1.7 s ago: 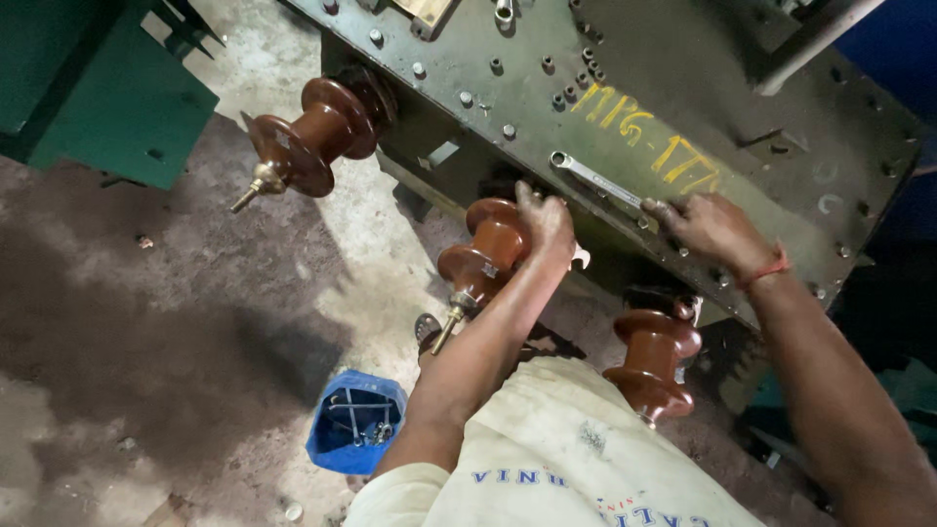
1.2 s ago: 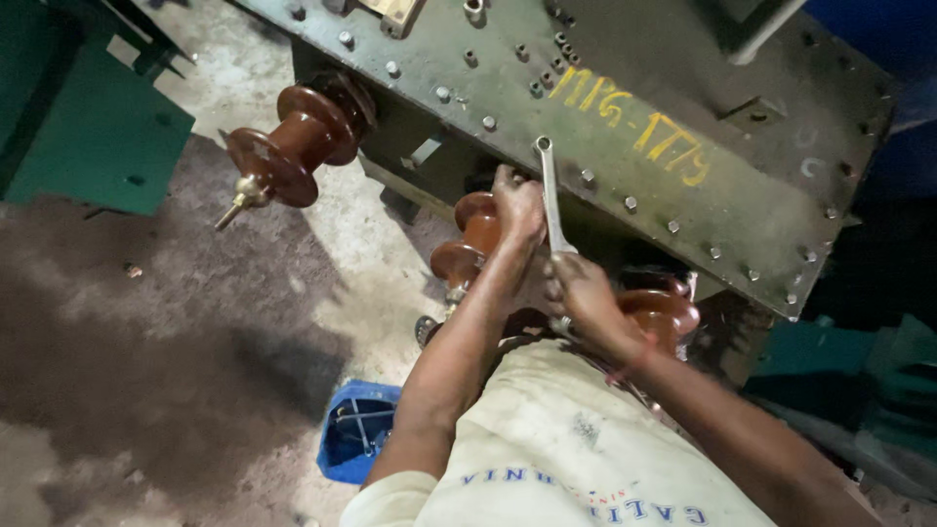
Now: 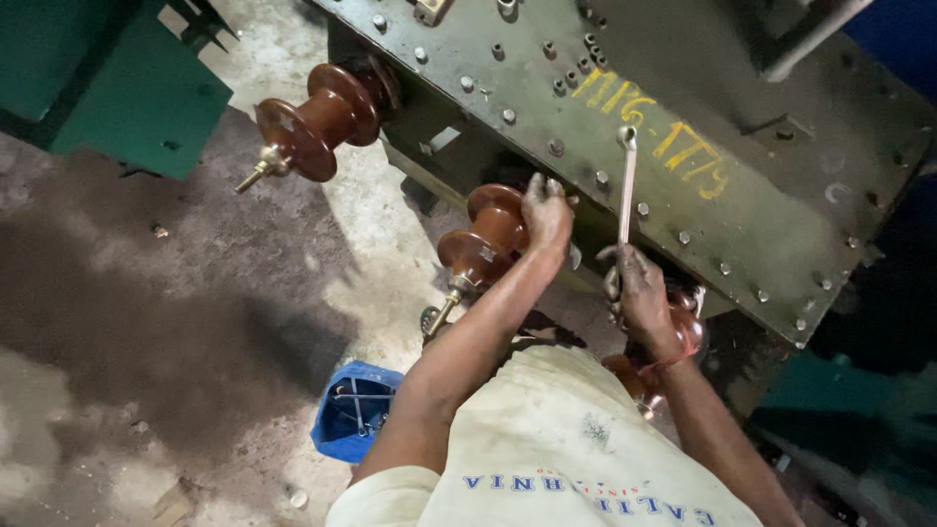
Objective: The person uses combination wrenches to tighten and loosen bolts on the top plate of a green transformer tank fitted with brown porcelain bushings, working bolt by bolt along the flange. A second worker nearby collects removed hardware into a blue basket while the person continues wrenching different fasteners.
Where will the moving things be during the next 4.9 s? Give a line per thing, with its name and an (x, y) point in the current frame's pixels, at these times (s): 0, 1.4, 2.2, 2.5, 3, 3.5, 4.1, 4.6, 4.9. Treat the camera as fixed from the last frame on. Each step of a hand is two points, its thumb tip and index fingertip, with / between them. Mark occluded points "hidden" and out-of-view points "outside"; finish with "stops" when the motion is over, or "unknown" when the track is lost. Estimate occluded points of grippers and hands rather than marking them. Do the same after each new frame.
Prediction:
long silver ring wrench: (625, 222) (604, 219) (643, 173) (639, 170) (639, 194) (600, 228) (645, 181) (659, 158) (604, 227)
short silver open-end wrench: (567, 231) (590, 223) (592, 222) (589, 214) (589, 212) (597, 212) stops
left hand: (556, 177)/(554, 169) (569, 177)/(571, 168) (560, 177)/(563, 177) (556, 143)/(561, 152) (566, 137)/(557, 150) (571, 146)/(565, 143) (576, 136)/(566, 144) (575, 135)/(567, 135) (576, 140)/(562, 145)
right hand: (626, 250)/(604, 262) (617, 243)/(624, 262) (670, 171)/(692, 192) (670, 169)/(677, 185) (654, 222)/(673, 227) (613, 245)/(628, 250) (648, 204)/(664, 204) (688, 172)/(704, 172) (623, 262)/(641, 269)

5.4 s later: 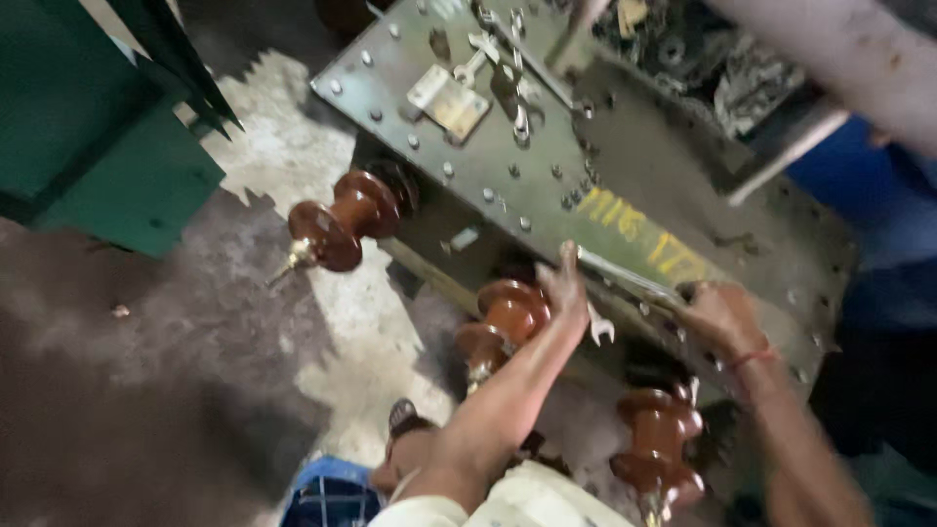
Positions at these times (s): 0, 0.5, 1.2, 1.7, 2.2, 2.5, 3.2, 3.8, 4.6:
long silver ring wrench: (641, 284) (640, 261) (643, 265) (622, 322) (640, 292) (636, 316) (601, 323) (594, 338) (639, 275)
short silver open-end wrench: (589, 307) (588, 310) (590, 310) (590, 309) (592, 309) (587, 314) (593, 309) (591, 326) (585, 309)
left hand: (569, 245)/(555, 249) (568, 243)/(554, 243) (568, 245)/(557, 256) (566, 247)/(563, 251) (569, 242)/(558, 253) (563, 254)/(556, 252) (564, 238)/(561, 243) (559, 265)/(554, 266) (563, 243)/(550, 244)
right hand: (640, 306)/(663, 305) (662, 275)/(688, 273) (668, 287)/(692, 276) (631, 355)/(654, 359) (645, 320)/(671, 331) (647, 339)/(672, 327) (611, 357)/(639, 378) (607, 364)/(615, 363) (648, 289)/(674, 277)

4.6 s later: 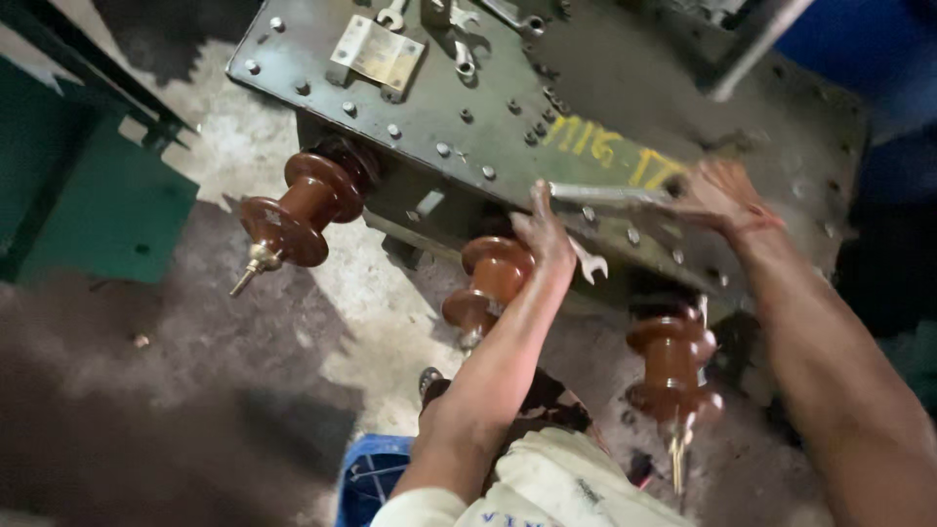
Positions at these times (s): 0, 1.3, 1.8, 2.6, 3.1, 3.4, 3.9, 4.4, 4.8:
long silver ring wrench: (627, 196) (624, 258) (616, 259) (609, 248) (608, 249) (607, 247) (606, 252) (703, 258) (640, 292)
short silver open-end wrench: (575, 244) (582, 278) (589, 276) (589, 268) (589, 265) (586, 255) (583, 254) (606, 297) (606, 293)
left hand: (538, 179)/(528, 184) (562, 221)/(567, 216) (563, 215)/(565, 214) (557, 213)/(563, 211) (551, 214)/(556, 212) (553, 211)/(551, 212) (556, 218)/(552, 215) (593, 243)/(598, 244) (600, 238)/(599, 238)
right hand: (637, 209)/(665, 191) (652, 288)/(635, 314) (630, 284)/(625, 309) (628, 266)/(626, 298) (623, 268)/(622, 298) (624, 265)/(624, 296) (622, 269)/(622, 301) (671, 314)/(660, 328) (654, 312)/(648, 339)

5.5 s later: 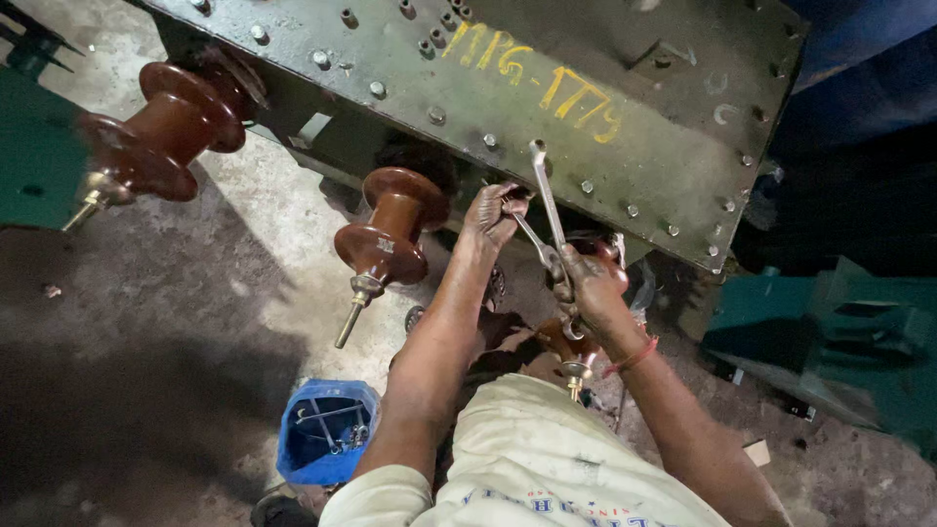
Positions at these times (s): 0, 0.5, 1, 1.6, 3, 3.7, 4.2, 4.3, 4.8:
long silver ring wrench: (556, 230) (565, 231) (612, 256) (581, 244) (537, 222) (581, 154) (604, 136) (597, 145) (595, 115)
short silver open-end wrench: (529, 231) (532, 242) (563, 252) (551, 265) (510, 207) (469, 229) (486, 223) stops
left hand: (517, 173)/(524, 170) (519, 187)/(528, 186) (560, 196)/(565, 195) (524, 197)/(534, 211) (487, 152)/(484, 135) (491, 143)/(483, 169) (506, 138)/(494, 164) (509, 138)/(502, 161) (506, 133)/(499, 153)
right hand: (567, 247)/(558, 276) (591, 263)/(579, 280) (624, 277)/(617, 302) (572, 296)/(587, 293) (538, 191)/(529, 186) (545, 154)/(549, 153) (574, 140)/(586, 139) (551, 142)/(563, 145) (565, 130)/(581, 121)

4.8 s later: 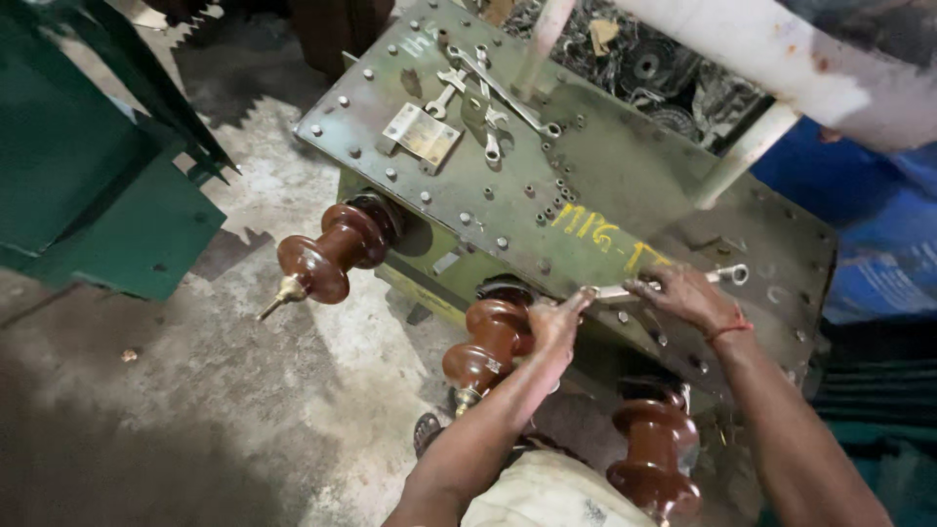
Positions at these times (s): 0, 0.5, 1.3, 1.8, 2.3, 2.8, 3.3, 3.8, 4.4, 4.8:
long silver ring wrench: (662, 284) (666, 288) (643, 327) (659, 316) (657, 287) (657, 278) (662, 306) (652, 339) (654, 321) (590, 368)
left hand: (586, 289)/(576, 303) (588, 279)/(579, 299) (587, 277)/(578, 289) (584, 283)/(574, 301) (582, 283)/(573, 301) (581, 285)/(568, 307) (576, 285)/(576, 298) (575, 283)/(571, 299) (570, 288)/(562, 307) (566, 289)/(560, 309)
right hand: (637, 292)/(647, 286) (643, 304)/(642, 277) (617, 315)/(626, 320) (618, 301)/(630, 294) (624, 289)/(636, 290) (635, 285)/(645, 283) (630, 298)/(638, 296) (618, 328)/(620, 315) (619, 308)/(627, 311) (591, 349)/(590, 357)

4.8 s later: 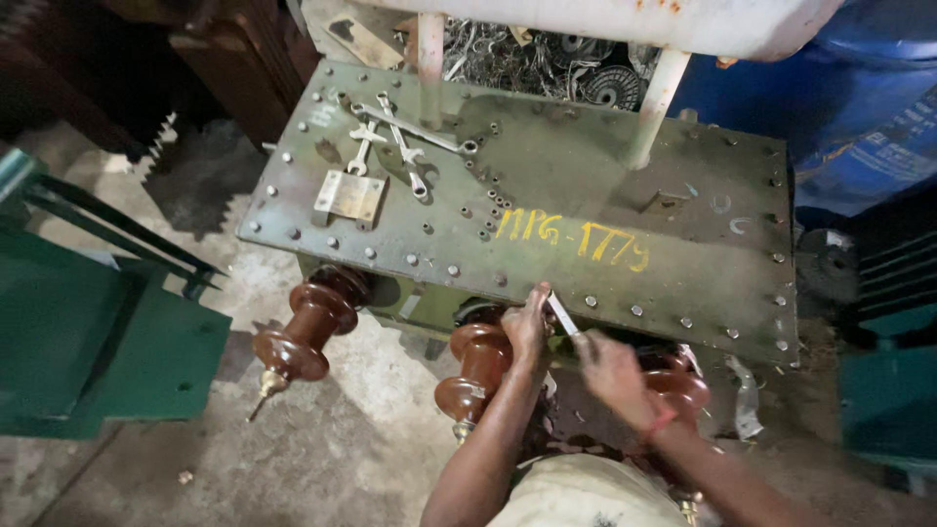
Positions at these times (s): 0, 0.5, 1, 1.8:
long silver ring wrench: (590, 356) (581, 354) (609, 338) (614, 329)
right hand: (583, 337)/(588, 344) (582, 335)/(588, 339) (586, 309)/(592, 309) (615, 350)/(640, 351)

